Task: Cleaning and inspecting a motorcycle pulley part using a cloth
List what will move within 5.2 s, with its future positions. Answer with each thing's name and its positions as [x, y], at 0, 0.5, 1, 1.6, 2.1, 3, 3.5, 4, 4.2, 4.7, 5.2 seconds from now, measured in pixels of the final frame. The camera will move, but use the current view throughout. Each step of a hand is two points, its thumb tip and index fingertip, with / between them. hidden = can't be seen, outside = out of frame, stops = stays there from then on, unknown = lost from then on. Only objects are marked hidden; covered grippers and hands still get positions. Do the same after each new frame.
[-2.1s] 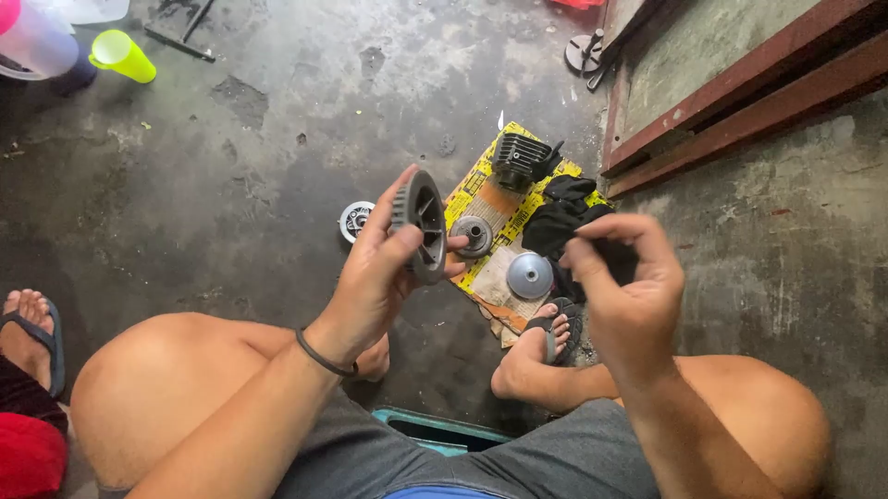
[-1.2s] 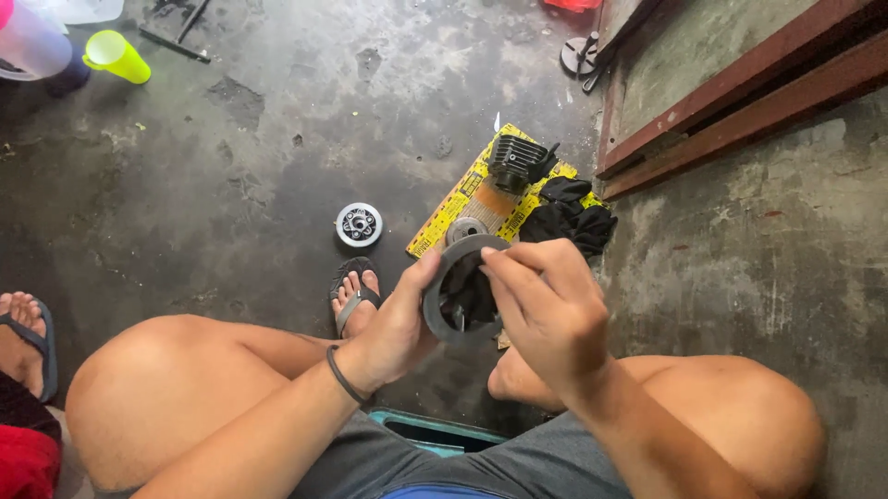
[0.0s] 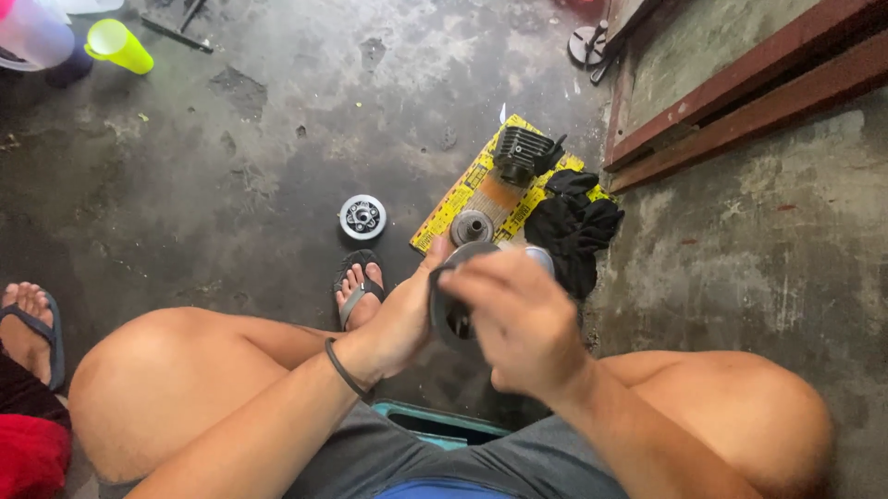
gray spoked metal pulley: [469, 297] [449, 269] [467, 275] [448, 269] [444, 260] [445, 257] [449, 264] [474, 303] [472, 299] [449, 261] [446, 267]
small black cloth: [441, 284] [437, 336] [431, 338] [424, 340] [458, 315] [480, 274] [488, 270] [486, 272] [485, 272] [482, 274] [468, 284]
left hand: [436, 242]/[490, 246] [394, 225]/[459, 237] [429, 243]/[475, 262] [399, 231]/[457, 236] [381, 226]/[441, 217] [386, 235]/[423, 224] [387, 213]/[431, 220] [431, 242]/[500, 250] [431, 242]/[492, 240] [388, 228]/[438, 241] [393, 234]/[455, 220]
right hand: [473, 298]/[447, 280] [447, 335]/[437, 326] [437, 327]/[427, 313] [439, 347]/[424, 340] [450, 304]/[445, 307] [485, 276]/[472, 268] [499, 263]/[484, 269] [487, 272]/[468, 262] [480, 262]/[467, 261] [496, 268]/[486, 264] [458, 289]/[459, 270]

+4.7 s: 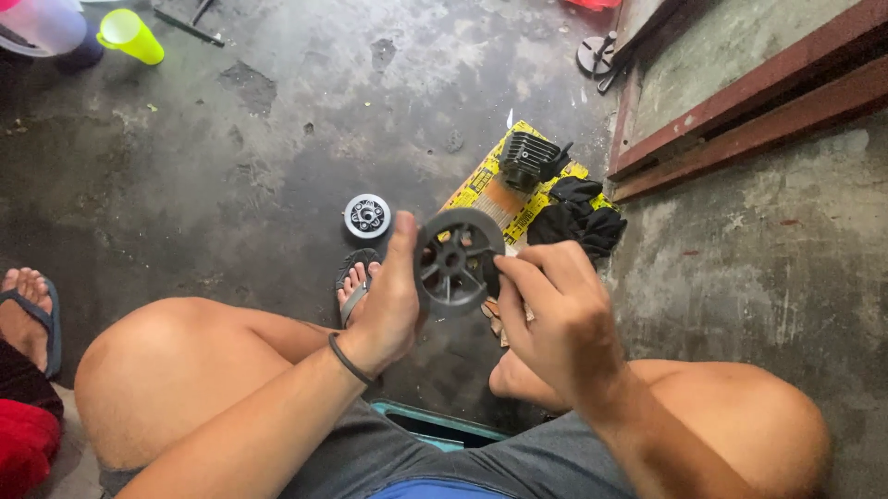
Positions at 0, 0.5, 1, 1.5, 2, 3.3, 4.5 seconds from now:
gray spoked metal pulley: [457, 262] [456, 267] [443, 249] [450, 255] [472, 276] [472, 295] [475, 296]
small black cloth: [493, 274] [477, 284] [519, 276] [527, 288] [500, 296] [477, 301] hidden
left hand: [399, 227]/[446, 242] [406, 232]/[465, 222] [376, 208]/[433, 202] [376, 218]/[439, 212] [442, 255]/[487, 227] [437, 240]/[484, 271] [446, 233]/[509, 267]
right hand: [507, 269]/[496, 264] [468, 289]/[469, 270] [530, 274]/[505, 265] [491, 293]/[495, 262] [478, 323]/[457, 309] [459, 287]/[450, 278] [483, 274]/[473, 268]

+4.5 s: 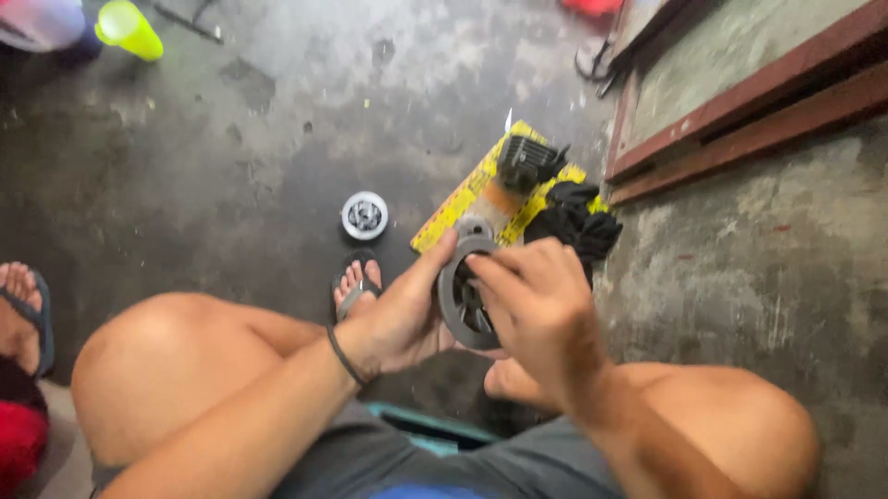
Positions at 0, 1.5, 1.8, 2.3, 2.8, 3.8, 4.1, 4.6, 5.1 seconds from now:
gray spoked metal pulley: [473, 291] [460, 297] [464, 295] [461, 285] [584, 304] [778, 374] [796, 342] [835, 377] [486, 250]
small black cloth: hidden [562, 265] [543, 278] [568, 309] [601, 351] [743, 364] [749, 334] [816, 366] [564, 236]
left hand: [445, 228]/[507, 262] [416, 225]/[509, 246] [421, 231]/[503, 247] [424, 235]/[481, 242] [576, 219]/[622, 266] [773, 306]/[809, 368] [818, 297]/[782, 331] [868, 318]/[832, 365] [499, 172]/[540, 187]
right hand: [481, 268]/[471, 262] [572, 272]/[561, 254] [534, 292]/[534, 264] [466, 295]/[455, 277] [589, 356]/[594, 342] [723, 341]/[760, 352] [748, 322]/[766, 331] [764, 407]/[796, 417] [541, 259]/[577, 229]

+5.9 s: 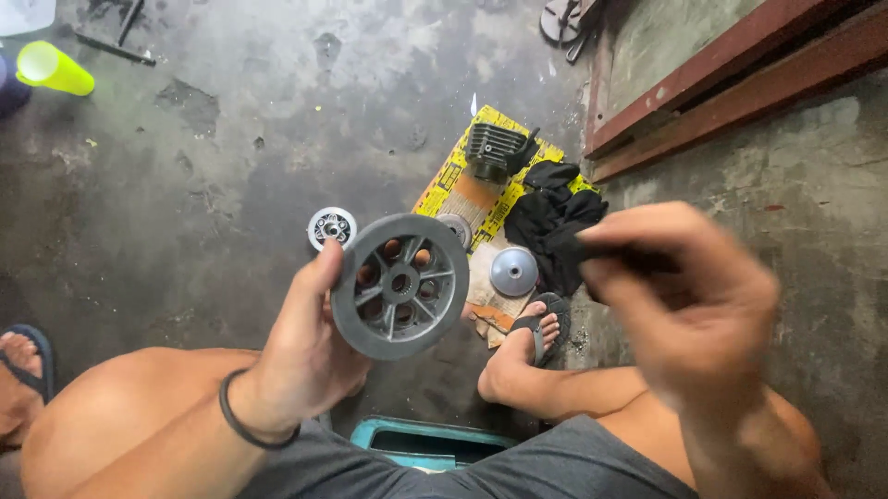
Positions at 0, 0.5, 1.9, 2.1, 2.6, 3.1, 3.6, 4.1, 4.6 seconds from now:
gray spoked metal pulley: [401, 286] [427, 349] [407, 259] [411, 308] [416, 345] [425, 321] [401, 319] [389, 314] [409, 321]
small black cloth: [610, 254] [451, 330] [525, 268] [505, 285] [469, 326] [594, 252] [513, 320] [455, 374] [467, 311]
left hand: [326, 249]/[408, 243] [387, 362]/[432, 280] [403, 330]/[407, 194] [411, 403]/[402, 232] [430, 456]/[418, 258] [427, 415]/[416, 247] [345, 369]/[404, 261] [348, 414]/[389, 247] [417, 433]/[405, 247]
right hand: [594, 275]/[599, 246] [452, 355]/[440, 311] [547, 293]/[531, 276] [538, 328]/[522, 298] [515, 359]/[485, 359] [594, 286]/[609, 249] [531, 333]/[520, 321] [482, 409]/[453, 398] [494, 335]/[472, 301]

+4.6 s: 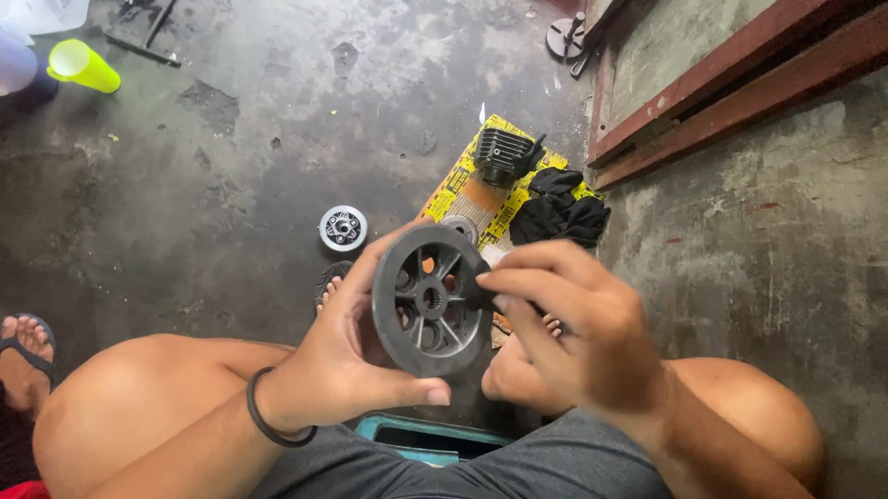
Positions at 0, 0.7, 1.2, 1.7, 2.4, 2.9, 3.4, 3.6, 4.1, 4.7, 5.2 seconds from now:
gray spoked metal pulley: [431, 299] [435, 287] [435, 287] [439, 289] [438, 282] [450, 263] [470, 311] [470, 329] [424, 259] [413, 296] [428, 305]
small black cloth: [484, 292] [478, 290] [470, 306] [484, 319] [498, 308] [480, 298] [510, 376] [509, 396] [506, 353] [469, 276] [555, 270]
left hand: [438, 402]/[427, 231] [443, 376]/[430, 239] [440, 369]/[432, 245] [442, 374]/[439, 243] [444, 371]/[430, 231] [463, 340]/[441, 213] [469, 383]/[480, 277] [458, 397]/[477, 290] [413, 316]/[420, 187] [348, 262]/[426, 245] [361, 265]/[441, 258]
right hand: [510, 316]/[490, 282] [502, 338]/[478, 299] [499, 335]/[467, 301] [512, 364]/[478, 318] [515, 350]/[489, 302] [500, 316]/[490, 297] [516, 399]/[507, 364] [508, 432]/[492, 382] [531, 368]/[497, 361] [470, 294]/[469, 262] [547, 287]/[540, 254]

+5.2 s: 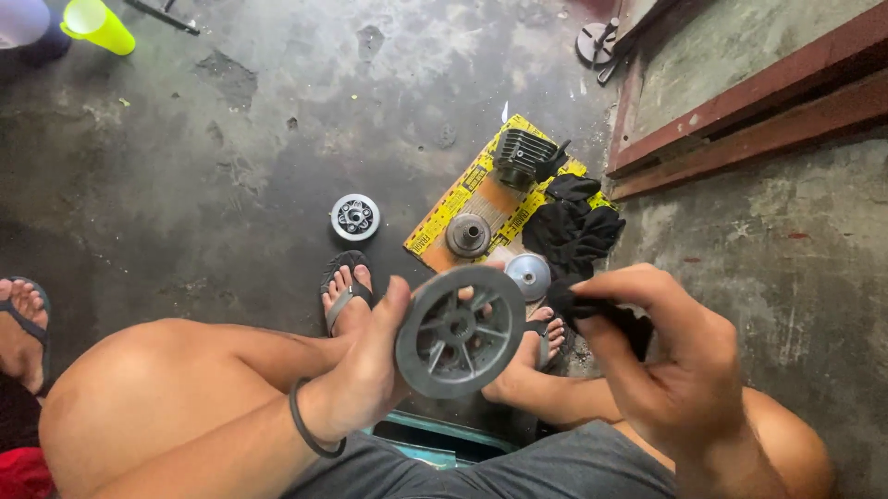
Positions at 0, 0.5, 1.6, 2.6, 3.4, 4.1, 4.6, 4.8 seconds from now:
gray spoked metal pulley: [459, 330] [454, 343] [455, 338] [412, 255] [356, 239] [386, 289] [424, 321] [462, 347]
small black cloth: [599, 310] [528, 324] [477, 412] [554, 328] [615, 284] [537, 315] [507, 348] [494, 352]
left hand: [398, 286]/[473, 281] [400, 287]/[485, 272] [406, 286]/[489, 283] [340, 208]/[436, 177] [228, 205]/[373, 150] [302, 265]/[409, 207] [374, 320]/[451, 233] [436, 400]/[486, 259]
right hand: [588, 326]/[586, 294] [516, 328]/[516, 303] [468, 380]/[451, 367] [528, 332]/[513, 315] [605, 291]/[605, 263] [527, 340]/[526, 297] [480, 345]/[496, 321] [481, 337]/[480, 305]

